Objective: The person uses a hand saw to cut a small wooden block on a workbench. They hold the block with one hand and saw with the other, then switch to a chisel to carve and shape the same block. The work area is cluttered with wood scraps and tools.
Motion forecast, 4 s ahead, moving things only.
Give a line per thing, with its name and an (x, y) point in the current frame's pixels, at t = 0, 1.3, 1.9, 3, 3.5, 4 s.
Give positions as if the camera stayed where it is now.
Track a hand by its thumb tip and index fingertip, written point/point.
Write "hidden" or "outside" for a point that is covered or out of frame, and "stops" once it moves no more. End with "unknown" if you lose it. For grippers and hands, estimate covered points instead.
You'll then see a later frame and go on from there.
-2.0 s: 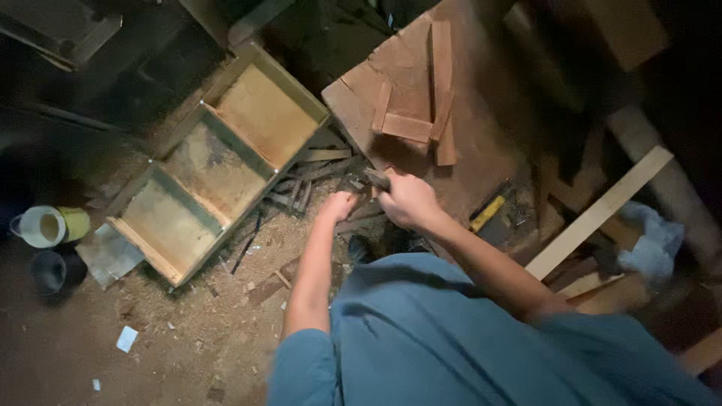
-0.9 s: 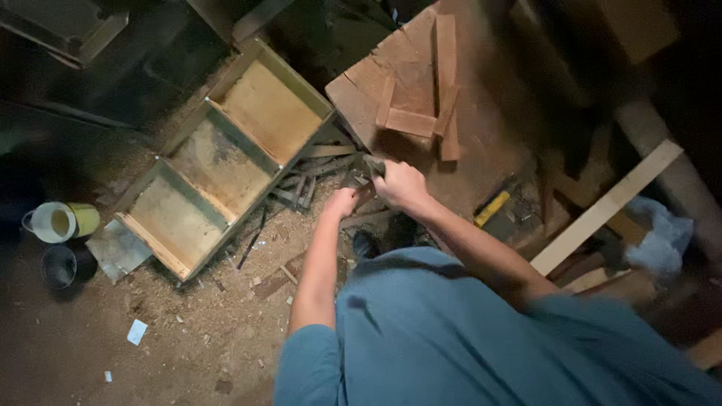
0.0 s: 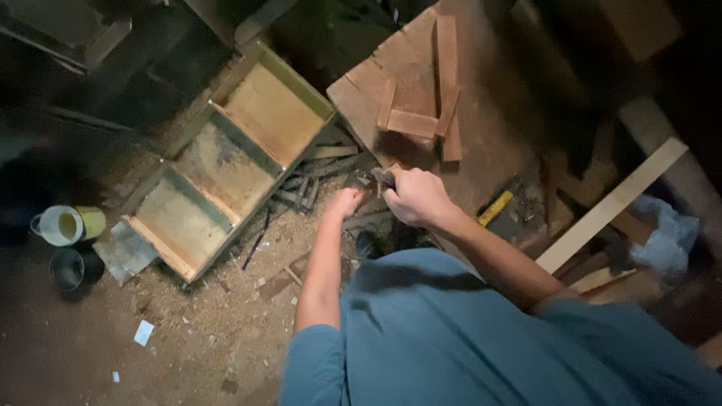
left hand: (364, 197)/(358, 203) (366, 192)/(362, 193) (361, 196)/(359, 198) (367, 190)/(363, 189) (360, 197)/(357, 198) (362, 195)/(359, 197)
right hand: (386, 189)/(396, 188) (382, 178)/(390, 177) (384, 175)/(392, 174) (377, 170)/(389, 168) (379, 180)/(385, 184) (381, 178)/(388, 177)

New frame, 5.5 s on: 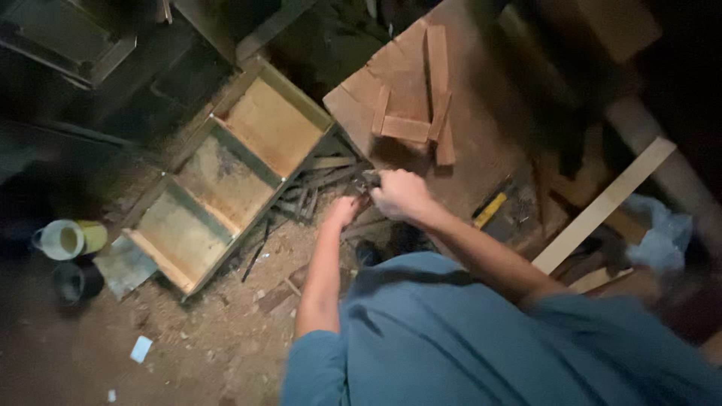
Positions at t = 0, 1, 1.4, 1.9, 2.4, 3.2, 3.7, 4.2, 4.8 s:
hand saw: (371, 179) (368, 173) (374, 172) (385, 181) (384, 192) (386, 197) (404, 208) (418, 214) (399, 196)
narrow wooden block: (362, 202) (359, 197) (362, 197) (362, 191) (355, 191) (355, 185) (357, 185) (359, 185) (362, 189)
left hand: (363, 200)/(359, 204) (361, 199)/(358, 201) (360, 199)/(356, 200) (361, 195)/(352, 195) (354, 195)/(342, 193) (354, 187)/(344, 188) (358, 189)/(346, 188) (359, 189)/(348, 190) (366, 189)/(358, 197)
right hand: (376, 189)/(385, 185) (373, 188)/(383, 185) (372, 182)/(376, 180) (386, 199)/(389, 197) (381, 213)/(391, 212) (384, 221)/(395, 219) (403, 229)/(409, 222) (421, 234)/(432, 231) (402, 208)/(410, 211)

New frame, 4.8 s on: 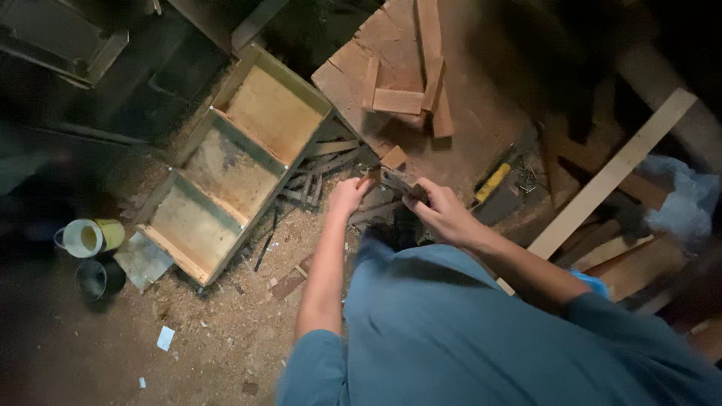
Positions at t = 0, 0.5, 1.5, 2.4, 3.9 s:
hand saw: (402, 186) (386, 168) stops
left hand: (370, 182)/(363, 191) (366, 175)/(356, 184) (353, 175)/(350, 194) stops
right hand: (406, 199)/(415, 201) (399, 178)/(399, 175) (394, 181)/(401, 184) (389, 180)/(396, 179) (389, 173)/(390, 164)

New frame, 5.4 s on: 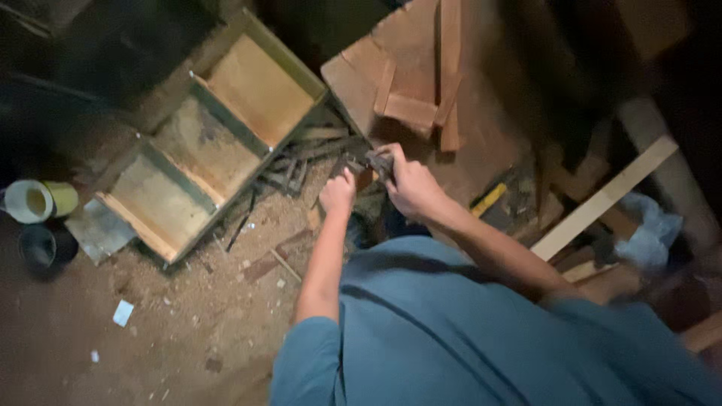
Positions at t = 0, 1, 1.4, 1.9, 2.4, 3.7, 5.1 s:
hand saw: (381, 165) (381, 168) (392, 175) (381, 164) (387, 173) (385, 168) (369, 157)
right hand: (390, 182)/(388, 154) (387, 178)/(391, 152) (393, 181)/(398, 155) (392, 177)/(399, 153) (392, 188)/(393, 161) (384, 181)/(389, 154) (375, 157)/(383, 132)

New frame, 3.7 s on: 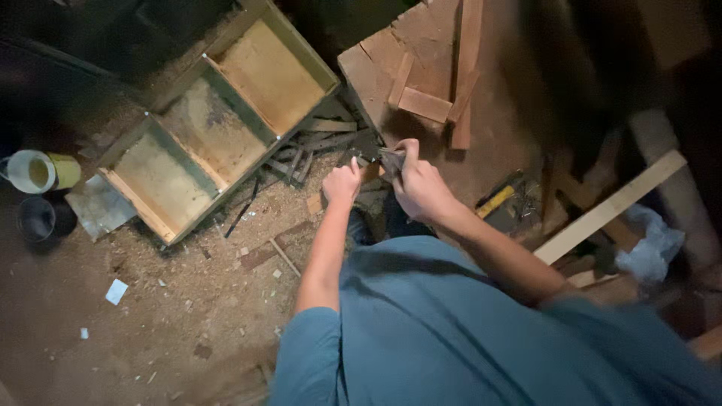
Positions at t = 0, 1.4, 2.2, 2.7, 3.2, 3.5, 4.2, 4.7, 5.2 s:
hand saw: (391, 161) (376, 149) (385, 153) (384, 155) (384, 148) (379, 145) (385, 147) (394, 157) (390, 162)
right hand: (389, 174)/(396, 147) (382, 150)/(392, 126) (388, 162)/(403, 136) (385, 167)/(399, 138) (387, 161)/(401, 133) (385, 157)/(399, 118) (388, 155)/(398, 132) (397, 167)/(406, 158) (396, 170)/(391, 164)

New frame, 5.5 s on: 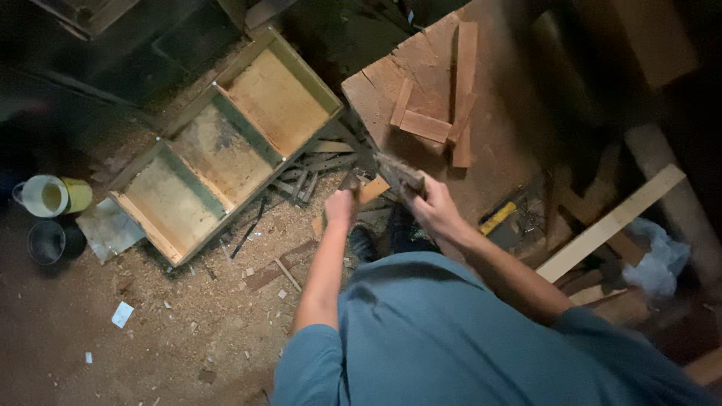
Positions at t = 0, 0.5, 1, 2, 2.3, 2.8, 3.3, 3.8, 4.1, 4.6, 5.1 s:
hand saw: (399, 177) (399, 175) (397, 176) (385, 157) (384, 159) (381, 158) (377, 160) (379, 158) (379, 158) (374, 162) (380, 155)
right hand: (405, 188)/(400, 180) (405, 182)/(401, 183) (403, 187)/(399, 185) (385, 162)/(393, 168) (387, 164)/(395, 149) (384, 166)/(383, 144) (384, 174)/(385, 152) (379, 160)/(384, 140) (379, 163)/(384, 134) (378, 169)/(385, 143) (385, 164)/(388, 145)

